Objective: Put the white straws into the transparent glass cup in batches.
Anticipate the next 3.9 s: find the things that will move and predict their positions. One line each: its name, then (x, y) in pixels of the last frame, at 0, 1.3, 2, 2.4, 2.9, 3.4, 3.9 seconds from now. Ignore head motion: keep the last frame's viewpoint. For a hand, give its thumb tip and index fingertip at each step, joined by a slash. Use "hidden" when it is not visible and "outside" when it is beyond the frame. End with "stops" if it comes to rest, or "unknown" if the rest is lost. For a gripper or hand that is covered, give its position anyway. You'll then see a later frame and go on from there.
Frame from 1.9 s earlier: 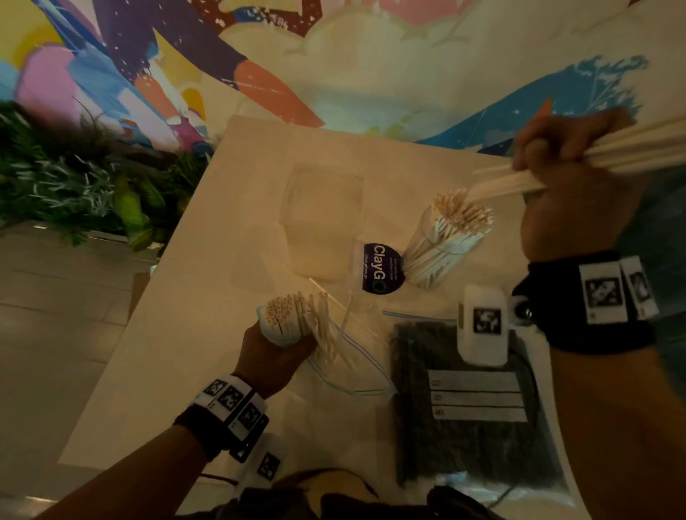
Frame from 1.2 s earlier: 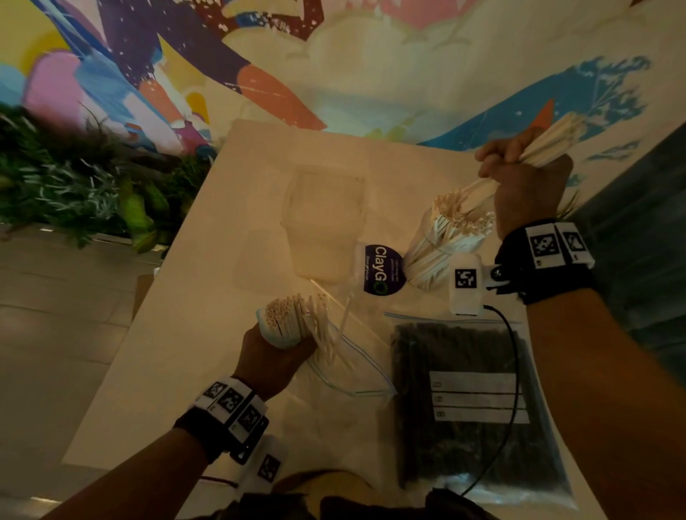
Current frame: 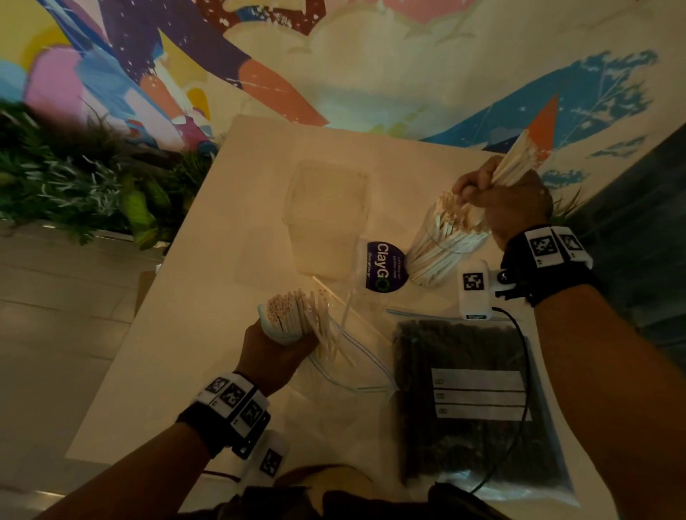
clear zip bag with blue seal: (328, 358) (327, 357) (327, 359) (327, 363) (327, 374) stops
bunch of white straws: hidden hidden hidden (340, 331) (337, 321) (356, 323) (349, 325)
right hand: (460, 193)/(479, 184) (519, 139)/(519, 130) (449, 176)/(471, 153) (337, 371)/(343, 322) (312, 327)/(327, 327) (334, 316)/(335, 320) (323, 318)/(329, 315)

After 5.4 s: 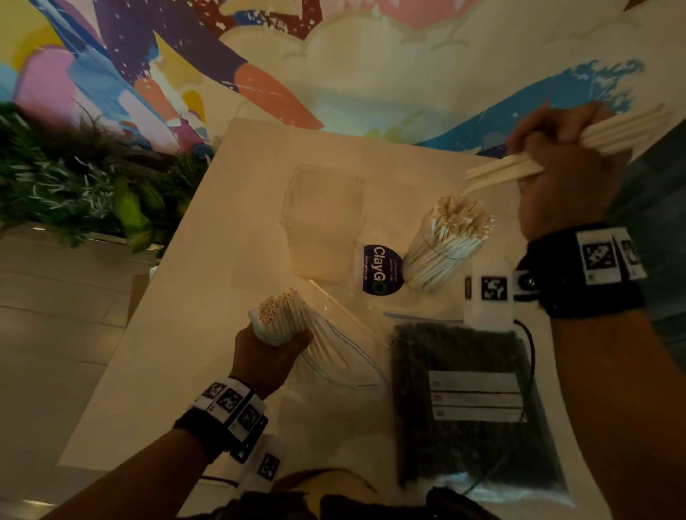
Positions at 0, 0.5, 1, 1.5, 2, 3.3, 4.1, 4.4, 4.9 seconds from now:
clear zip bag with blue seal: (324, 359) (324, 360) (324, 359) (324, 358) (324, 356) (323, 366) (323, 374) (322, 368) (324, 367)
bunch of white straws: (566, 150) (521, 172) (518, 163) (482, 194) hidden hidden hidden hidden hidden
bunch of white straws: hidden hidden hidden hidden hidden (326, 327) (332, 310) (350, 301) (367, 316)
left hand: (308, 334)/(292, 314) (307, 333)/(293, 313) (309, 332)/(293, 313) (308, 332)/(292, 312) (307, 333)/(292, 313) (312, 333)/(308, 311) (317, 327)/(311, 308) (315, 327)/(301, 307) (317, 327)/(300, 304)
right hand: (517, 141)/(562, 134) (490, 171)/(518, 158) (483, 169)/(514, 153) (455, 190)/(477, 195) (482, 151)/(471, 162) (326, 343)/(331, 339) (312, 316)/(314, 304) (334, 298)/(333, 297) (349, 329)/(349, 327)

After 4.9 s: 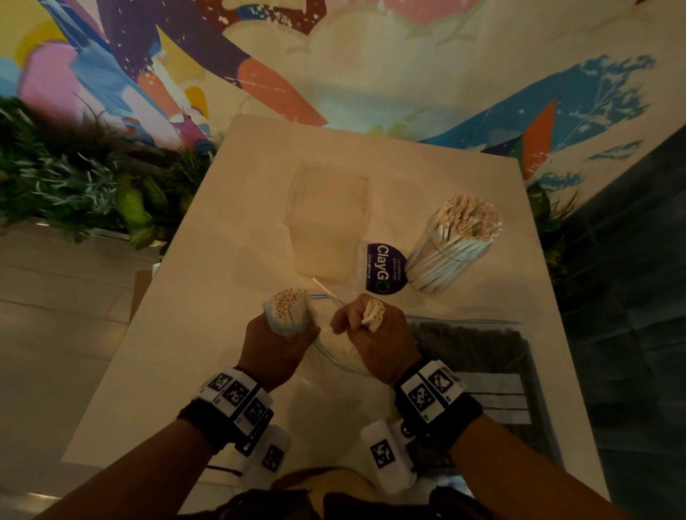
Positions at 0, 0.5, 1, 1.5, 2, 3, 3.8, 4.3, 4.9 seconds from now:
bunch of white straws: (371, 316) (436, 266) (547, 162) (512, 189) (499, 192) hidden hidden hidden hidden
bunch of white straws: hidden hidden hidden hidden hidden hidden hidden (323, 314) (338, 317)
left hand: (320, 326)/(302, 304) (315, 326)/(298, 307) (311, 328)/(299, 309) (310, 328)/(298, 307) (308, 327)/(296, 311) (311, 330)/(299, 314) (317, 342)/(308, 307) (317, 334)/(311, 308) (328, 339)/(313, 305)
right hand: (352, 329)/(352, 327) (416, 273)/(439, 255) (508, 157)/(552, 144) (481, 194)/(513, 176) (496, 156)/(491, 177) (461, 200)/(455, 188) (365, 235)/(369, 236) (307, 336)/(312, 302) (311, 325)/(313, 305)

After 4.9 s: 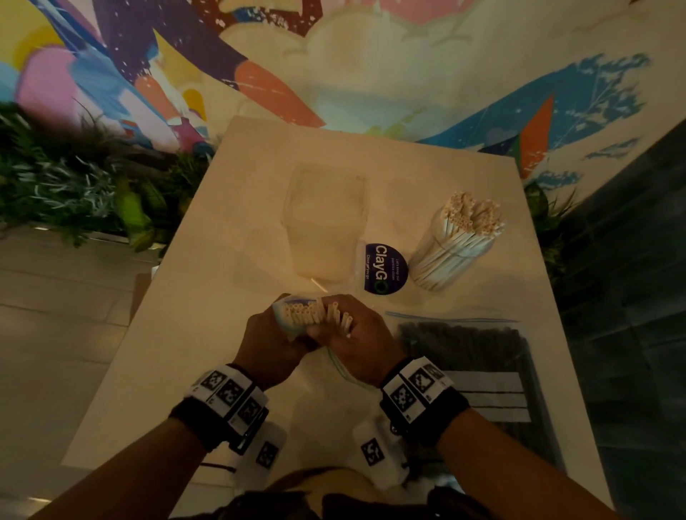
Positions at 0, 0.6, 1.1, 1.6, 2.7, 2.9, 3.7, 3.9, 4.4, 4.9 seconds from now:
clear zip bag with blue seal: (327, 380) (330, 373) (327, 377) (327, 376) (335, 364) stops
bunch of white straws: (337, 317) (357, 318) (355, 319) (349, 320) (557, 153) (541, 170) (499, 196) (494, 190) (476, 181) hidden
left hand: (326, 339)/(311, 306) (324, 341)/(309, 308) (338, 345)/(314, 309) (338, 333)/(325, 311) (312, 332)/(305, 315) (313, 331)/(303, 314) (311, 331)/(302, 313) (318, 331)/(304, 313) (315, 336)/(304, 317) (314, 336)/(303, 317)
right hand: (310, 326)/(311, 305) (340, 313)/(340, 312) (334, 320)/(341, 322) (328, 325)/(331, 319) (586, 73)/(555, 121) (562, 89)/(551, 120) (508, 140)/(492, 174) (489, 155)/(495, 181) (467, 163)/(478, 188) (464, 176)/(467, 185)

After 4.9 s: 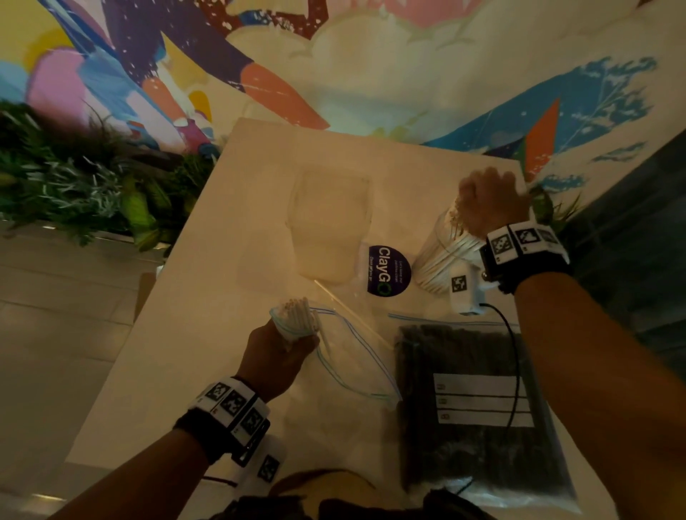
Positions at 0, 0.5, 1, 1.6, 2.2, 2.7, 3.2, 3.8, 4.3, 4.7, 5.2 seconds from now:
clear zip bag with blue seal: (334, 368) (336, 368) (333, 370) (328, 377) (324, 384) (327, 379) (327, 373) (332, 371) (330, 369) (338, 363) (345, 359)
bunch of white straws: hidden hidden (300, 319) (315, 315) (322, 315) (349, 306) (377, 315) (380, 325) (390, 315) (402, 273) (434, 300)
left hand: (317, 337)/(306, 317) (316, 338)/(307, 317) (323, 340)/(312, 312) (310, 345)/(321, 326) (322, 345)/(319, 339) (328, 343)/(325, 343) (313, 335)/(311, 330) (317, 331)/(311, 327) (317, 333)/(311, 324) (331, 326)/(332, 316) (304, 349)/(299, 333)
right hand: (468, 178)/(471, 188) (458, 201)/(463, 187) (382, 244)/(379, 249) (323, 335)/(311, 316) (305, 326)/(305, 306) (331, 305)/(323, 306) (350, 321)/(357, 325) (351, 336)/(360, 337) (357, 323)/(364, 328) (357, 290)/(369, 277) (395, 291)/(407, 302)

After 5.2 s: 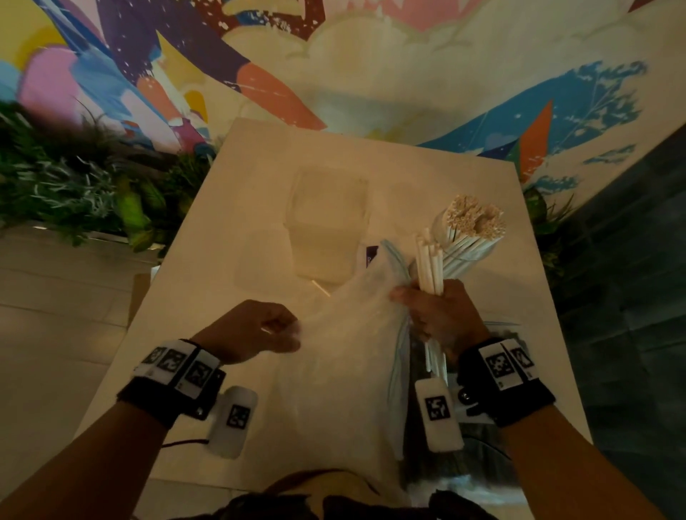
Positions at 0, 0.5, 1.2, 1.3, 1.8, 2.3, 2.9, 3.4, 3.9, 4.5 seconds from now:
clear zip bag with blue seal: (345, 359) (326, 365) (329, 355) (321, 348) (303, 372) (335, 409) stops
bunch of white straws: (432, 300) (418, 328) (448, 313) (429, 324) (415, 363) (398, 384) (646, 148) (565, 151) (548, 156) (548, 162)
left hand: (302, 349)/(298, 333) (294, 307)/(275, 296) (256, 287)/(253, 324) (245, 288)/(253, 321) (232, 331)/(235, 331) (213, 337)/(203, 337) (463, 253)/(434, 186) (466, 254)/(441, 200) (468, 262)/(442, 203) (466, 261)/(441, 203)
right hand: (394, 291)/(406, 302) (380, 339)/(396, 347) (409, 305)/(424, 322) (394, 318)/(406, 337) (379, 386)/(400, 390) (367, 395)/(394, 402) (656, 93)/(615, 136) (545, 121)/(538, 142) (538, 121)/(526, 151) (530, 130)/(524, 155)

